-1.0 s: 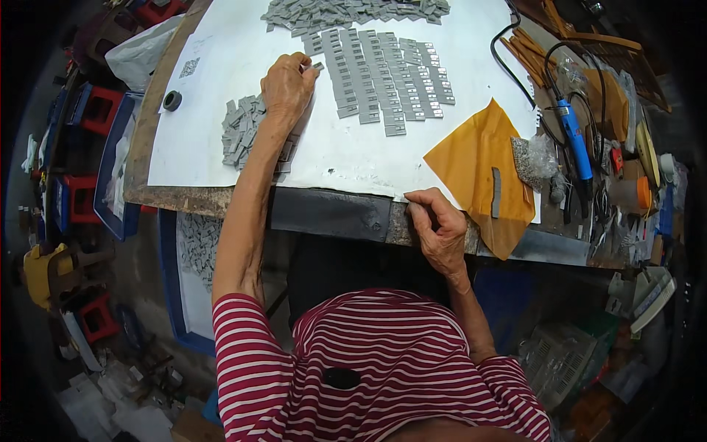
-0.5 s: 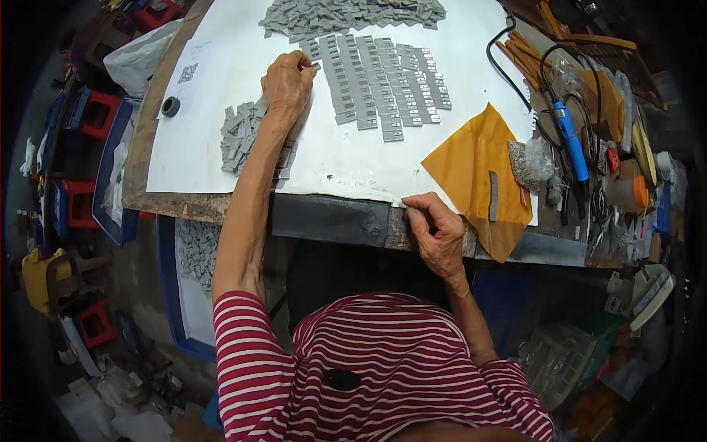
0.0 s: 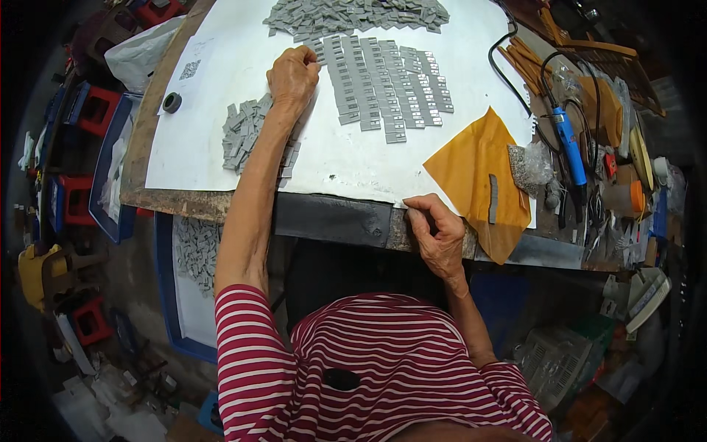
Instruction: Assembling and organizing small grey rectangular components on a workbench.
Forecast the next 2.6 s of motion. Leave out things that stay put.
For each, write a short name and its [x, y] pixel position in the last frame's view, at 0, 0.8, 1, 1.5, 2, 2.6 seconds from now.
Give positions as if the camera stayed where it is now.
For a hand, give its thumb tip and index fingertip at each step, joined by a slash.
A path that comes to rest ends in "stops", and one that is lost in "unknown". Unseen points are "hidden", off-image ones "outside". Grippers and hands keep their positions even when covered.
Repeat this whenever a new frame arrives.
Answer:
left hand: [315, 66]/[310, 61] [265, 99]/[270, 94] [285, 98]/[280, 92] [285, 102]/[283, 101] [229, 87]/[226, 85] [51, 208]/[50, 203]

